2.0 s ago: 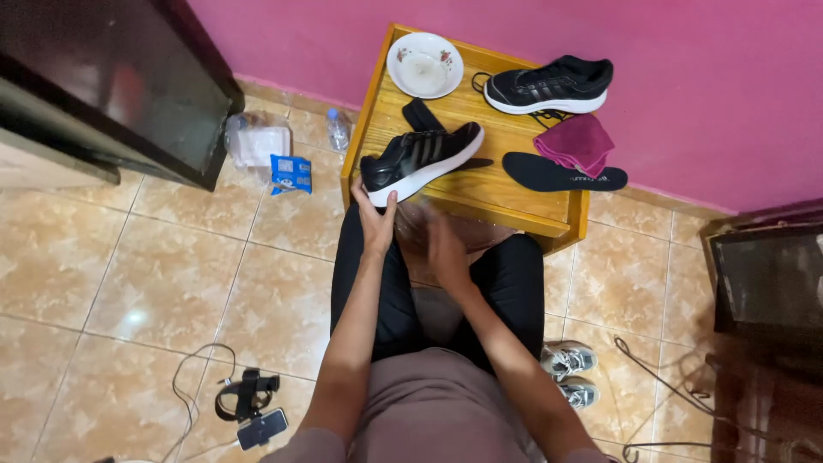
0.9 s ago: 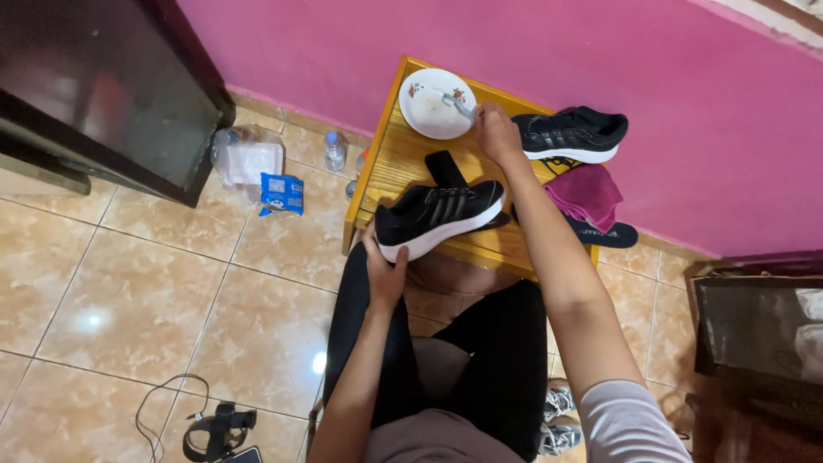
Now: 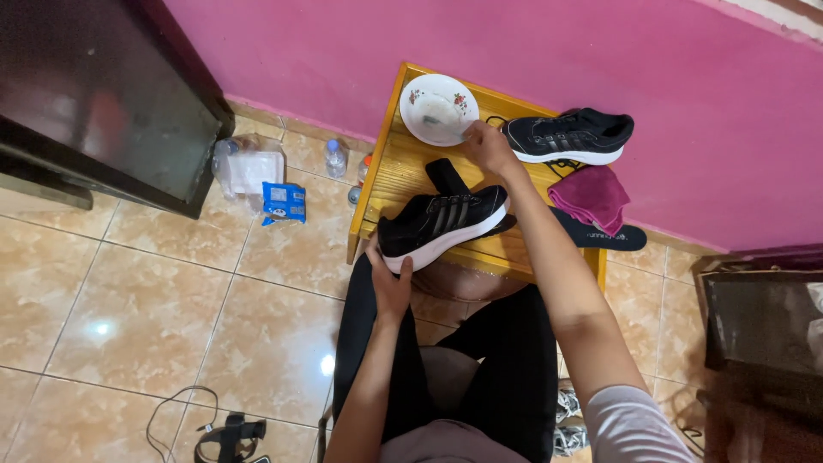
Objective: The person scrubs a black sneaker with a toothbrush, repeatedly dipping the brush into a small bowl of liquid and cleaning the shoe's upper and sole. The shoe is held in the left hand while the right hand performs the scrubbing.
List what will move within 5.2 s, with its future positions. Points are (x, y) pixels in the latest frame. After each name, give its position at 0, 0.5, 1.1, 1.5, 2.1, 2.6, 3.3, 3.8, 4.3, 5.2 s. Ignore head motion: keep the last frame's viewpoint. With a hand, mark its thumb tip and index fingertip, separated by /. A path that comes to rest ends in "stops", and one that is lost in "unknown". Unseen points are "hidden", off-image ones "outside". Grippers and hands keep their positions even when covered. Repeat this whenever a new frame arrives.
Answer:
toothbrush: (447, 126) (464, 121) (455, 115) (456, 123) (505, 196) (476, 262) (483, 230) (422, 243) (465, 230) (440, 266)
left hand: (404, 250)/(378, 225) (405, 250)/(380, 226) (405, 252)/(380, 227) (403, 252)/(380, 229) (425, 259)/(380, 231) (418, 257)/(378, 234) (421, 260)/(377, 235) (418, 258)/(378, 234) (420, 259)/(379, 232) (414, 254)/(375, 233)
right hand: (470, 141)/(462, 137) (482, 129)/(479, 125) (472, 132)/(470, 122) (475, 132)/(472, 132) (524, 225)/(518, 213) (483, 284)/(477, 277) (483, 262)/(482, 252) (437, 278)/(442, 263) (475, 261)/(471, 243) (456, 300)/(453, 284)

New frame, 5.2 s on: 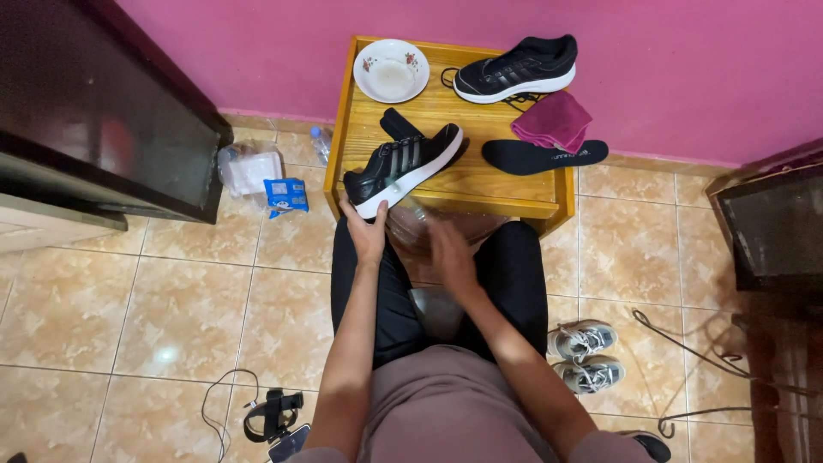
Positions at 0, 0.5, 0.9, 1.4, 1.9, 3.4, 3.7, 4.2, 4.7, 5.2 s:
black sneaker with white sole: (401, 168) (403, 170) (409, 173) (412, 174) (420, 181) (402, 168) stops
toothbrush: (411, 205) (460, 165) (469, 167) (443, 187) (476, 174) (400, 198) (407, 198) (398, 188) (389, 198) (398, 191)
left hand: (386, 198)/(350, 187) (389, 199)/(351, 186) (389, 202)/(352, 185) (391, 204)/(353, 179) (396, 207)/(360, 170) (382, 198)/(354, 194) (376, 195)/(346, 188) (375, 201)/(347, 186) stops
right hand: (432, 234)/(426, 219) (469, 198)/(466, 186) (481, 195)/(475, 180) (458, 217)/(454, 204) (492, 193)/(488, 190) (414, 222)/(416, 211) (421, 221)/(415, 208) (426, 213)/(410, 197) (406, 211)/(399, 205) (425, 214)/(413, 202)

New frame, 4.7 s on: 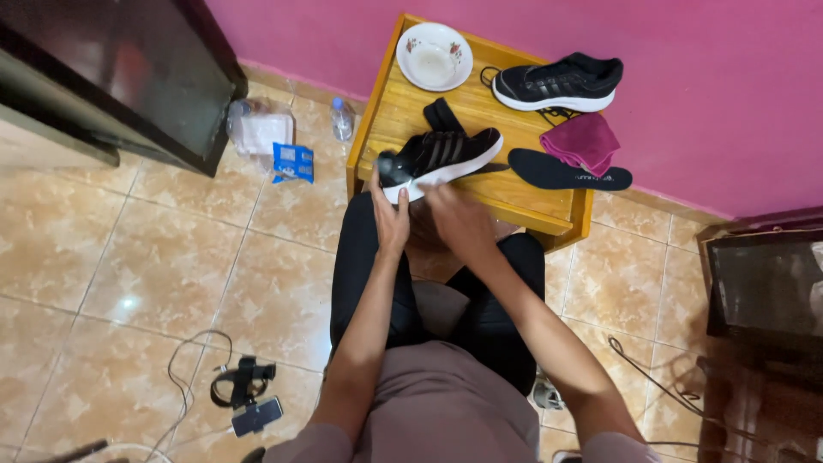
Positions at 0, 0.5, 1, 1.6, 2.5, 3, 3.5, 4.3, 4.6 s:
toothbrush: (415, 185) (425, 180) (435, 189) (427, 189) (467, 180) (461, 179) (474, 189) (467, 192) (474, 181)
right hand: (431, 202)/(424, 194) (448, 208)/(438, 194) (455, 213)/(446, 200) (454, 218)/(447, 204) (470, 205)/(469, 204) (470, 211)/(469, 206) (484, 223)/(484, 222) (466, 223)/(470, 208) (471, 217)/(473, 205)

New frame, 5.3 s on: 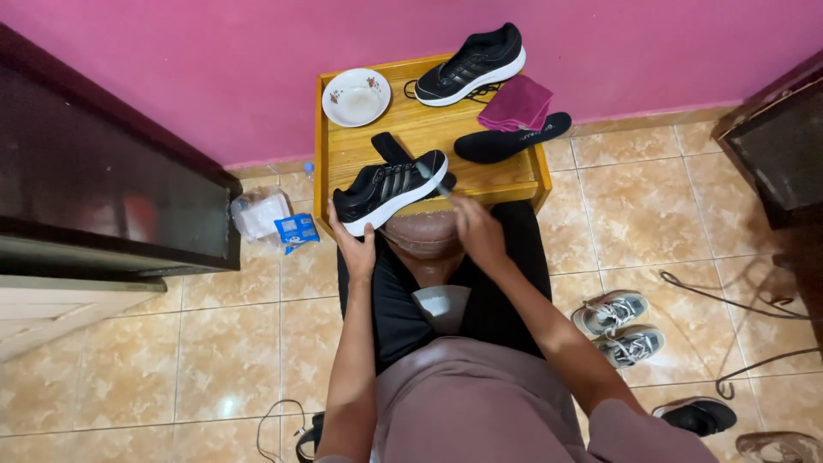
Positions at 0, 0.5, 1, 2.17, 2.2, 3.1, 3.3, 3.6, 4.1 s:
toothbrush: (437, 184) (445, 182) (451, 174) (396, 186) (397, 198) (410, 208) (426, 184) (398, 214) (400, 181)
right hand: (452, 210)/(448, 201) (462, 202)/(455, 193) (467, 192)/(467, 184) (410, 209)/(405, 198) (405, 214)/(399, 203) (416, 223)/(414, 209) (438, 206)/(436, 189) (412, 229)/(409, 217) (412, 200)/(409, 189)

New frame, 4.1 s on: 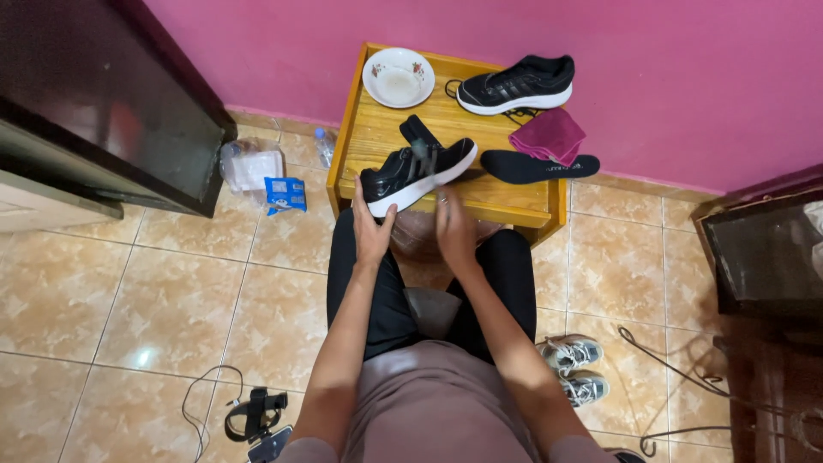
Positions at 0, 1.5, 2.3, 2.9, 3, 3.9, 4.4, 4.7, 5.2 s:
toothbrush: (431, 175) (406, 194) (423, 191) (447, 178) (415, 193) (428, 175) (407, 200) (401, 183) (400, 181)
left hand: (395, 199)/(353, 170) (394, 197)/(352, 168) (396, 200)/(355, 168) (393, 199)/(355, 169) (392, 197)/(354, 169) (392, 198)/(356, 170) (396, 204)/(353, 175) (407, 209)/(366, 184) (418, 212)/(375, 184)
right hand: (437, 197)/(437, 185) (421, 223)/(419, 210) (432, 211)/(429, 195) (454, 205)/(454, 189) (428, 223)/(423, 205) (435, 202)/(435, 187) (422, 226)/(422, 218) (425, 212)/(412, 198) (422, 212)/(410, 195)

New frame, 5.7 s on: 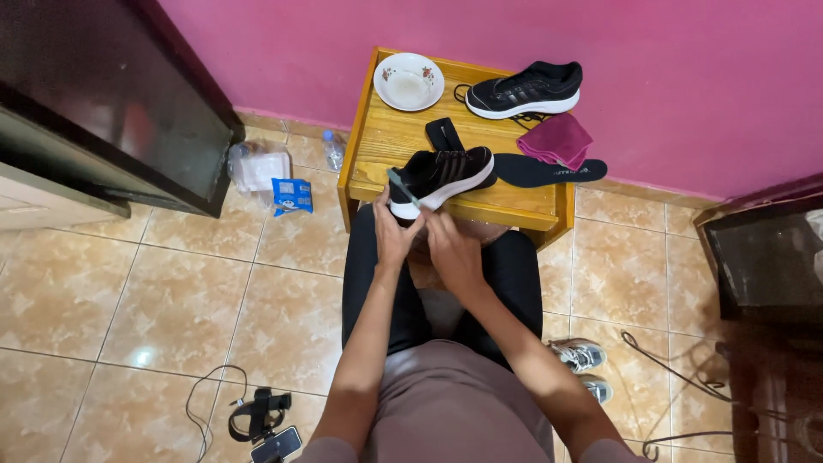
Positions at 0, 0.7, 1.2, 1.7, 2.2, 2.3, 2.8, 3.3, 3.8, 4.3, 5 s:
toothbrush: (409, 193) (410, 196) (411, 193) (410, 207) (410, 198) (409, 188) (415, 198) (410, 215) (414, 198) (408, 202) (415, 201)
right hand: (428, 223)/(418, 208) (431, 227)/(423, 213) (438, 227)/(425, 209) (439, 237)/(427, 221) (436, 224)/(425, 213) (432, 217)/(425, 207) (442, 226)/(431, 216) (442, 237)/(432, 228) (443, 221)/(432, 212) (439, 227)/(425, 215) (434, 232)/(428, 215)

